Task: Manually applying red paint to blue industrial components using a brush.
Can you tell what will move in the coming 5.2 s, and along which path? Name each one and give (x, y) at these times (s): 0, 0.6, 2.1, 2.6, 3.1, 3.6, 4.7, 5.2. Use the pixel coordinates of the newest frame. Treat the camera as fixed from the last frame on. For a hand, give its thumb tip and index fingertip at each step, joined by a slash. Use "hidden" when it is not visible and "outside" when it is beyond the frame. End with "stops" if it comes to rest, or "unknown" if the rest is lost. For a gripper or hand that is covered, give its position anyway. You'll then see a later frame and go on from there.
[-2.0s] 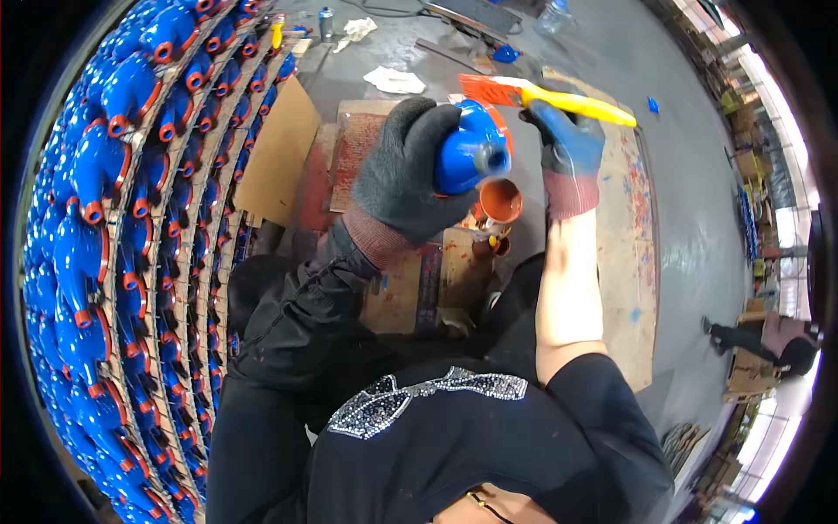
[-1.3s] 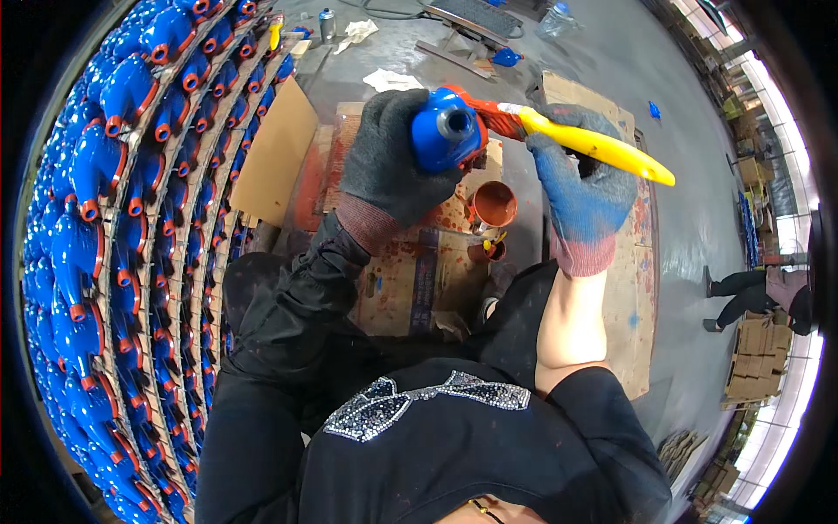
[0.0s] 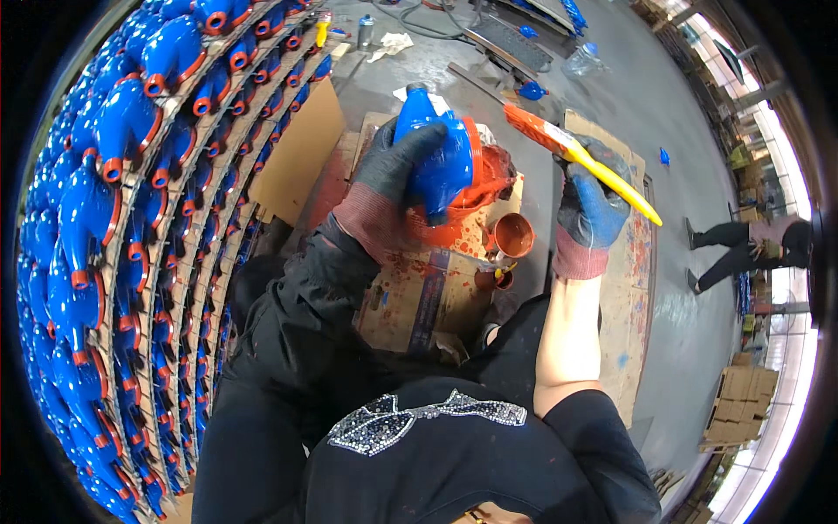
blue valve housing with red rims: (437, 152) (465, 167) (424, 145) (448, 159) (484, 188) (483, 188) (481, 179) (429, 118)
yellow-handled paintbrush: (581, 157) (565, 170) (466, 183) (570, 158) (560, 170) (584, 183) (579, 175) (531, 252)
left hand: (428, 120)/(453, 125) (464, 197)/(455, 140) (368, 102)/(423, 106) (466, 153)/(440, 130) (474, 215)/(479, 157) (503, 205)/(483, 159) (443, 123)/(501, 137) (392, 96)/(437, 98)
right hand: (576, 168)/(590, 145) (544, 173)/(556, 153) (459, 202)/(459, 191) (556, 163)/(562, 145) (547, 176)/(552, 163) (569, 187)/(581, 167) (560, 181)/(562, 159) (516, 227)/(512, 220)

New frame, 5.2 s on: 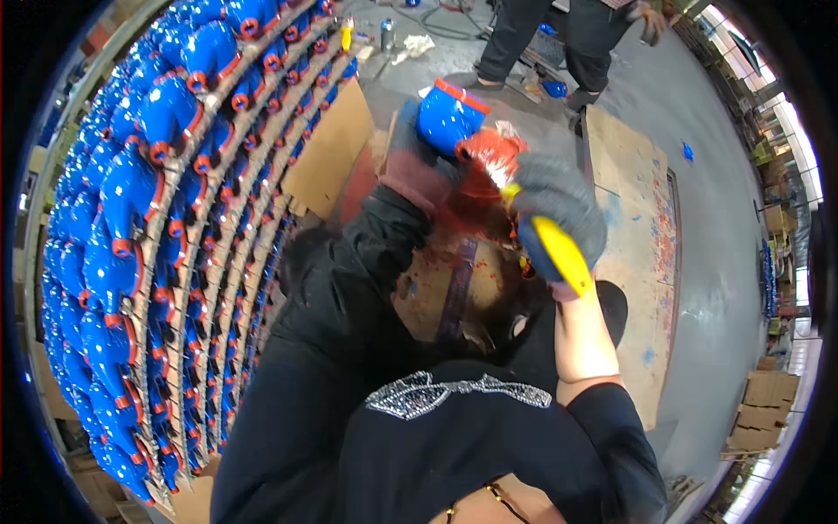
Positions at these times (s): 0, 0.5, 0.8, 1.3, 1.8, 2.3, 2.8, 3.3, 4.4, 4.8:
blue valve housing with red rims: (449, 118) (427, 120) (428, 110) (453, 95) (459, 70) (393, 39) outside outside outside outside
yellow-handled paintbrush: (540, 229) (534, 253) (538, 233) (572, 203) (581, 191) (571, 178) (563, 172) stops
left hand: (415, 100)/(456, 100) (382, 103)/(431, 102) (384, 85)/(425, 83) (433, 81)/(448, 76) (441, 57)/(453, 53) (383, 30)/(393, 31) outside outside outside outside
right hand: (526, 208)/(520, 200) (523, 255)/(522, 242) (533, 238)/(537, 220) (566, 208)/(575, 195) (574, 192)/(580, 184) (564, 180)/(569, 169) (556, 176)/(560, 162) stops

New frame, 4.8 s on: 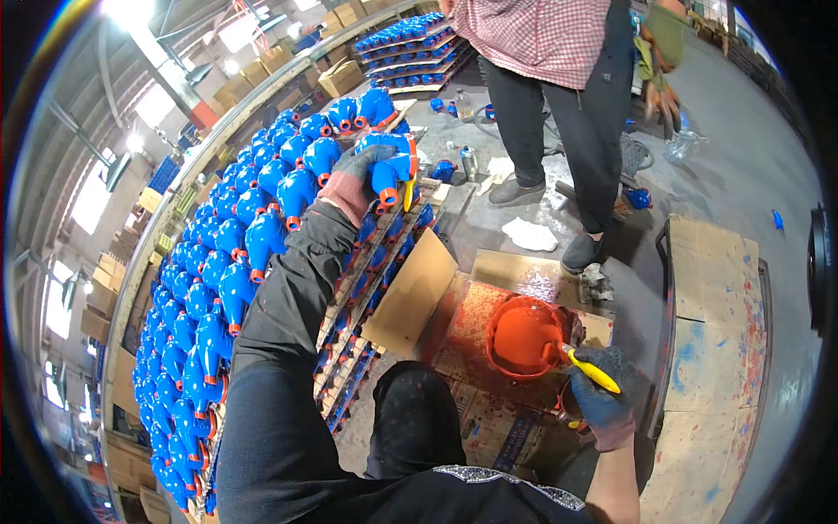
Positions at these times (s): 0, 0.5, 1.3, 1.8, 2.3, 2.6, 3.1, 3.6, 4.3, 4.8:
blue valve housing with red rims: (389, 164) (396, 164) (402, 164) (401, 162) (394, 141) (395, 133) (371, 117) (341, 120) (352, 125) (326, 175)
yellow-handled paintbrush: (585, 367) (586, 366) (584, 359) (583, 360) (582, 359) (583, 358) (584, 355) (586, 361) (579, 375) (575, 430)
left hand: (387, 148)/(391, 142) (397, 151)/(400, 144) (409, 156)/(405, 148) (408, 152)/(408, 144) (400, 136)/(391, 121) (404, 124)/(398, 116) (382, 112)/(365, 105) (356, 113)/(342, 109) (367, 107)/(342, 106) (507, 354)/(518, 332)
right hand: (577, 371)/(582, 355) (578, 367)/(582, 350) (576, 360)/(580, 343) (576, 361)/(578, 343) (578, 363)/(579, 343) (579, 362)/(581, 339) (579, 356)/(581, 334) (579, 362)/(584, 338) (573, 377)/(576, 351) (565, 433)/(568, 419)

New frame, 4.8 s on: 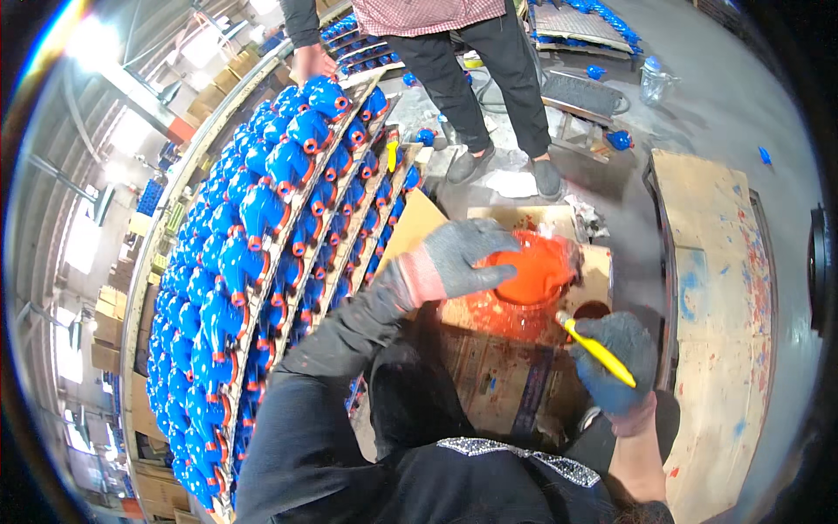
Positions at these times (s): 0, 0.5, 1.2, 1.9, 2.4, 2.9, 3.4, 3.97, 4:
yellow-handled paintbrush: (592, 347) (641, 298) (620, 301) (594, 342) (597, 365) (591, 349) stops
left hand: (507, 273)/(514, 250) (470, 308)/(469, 296) (447, 299)/(452, 297) (505, 322)/(508, 309) (556, 358)/(571, 350) (548, 335)/(557, 337) (505, 304)/(531, 299) (502, 332)/(516, 333) (498, 332)/(514, 333)
right hand: (581, 345)/(581, 324) (633, 323)/(636, 302) (613, 321)/(615, 302) (603, 375)/(611, 357) (591, 421)/(592, 398) (537, 389)/(541, 357) (537, 516)/(544, 497) outside outside

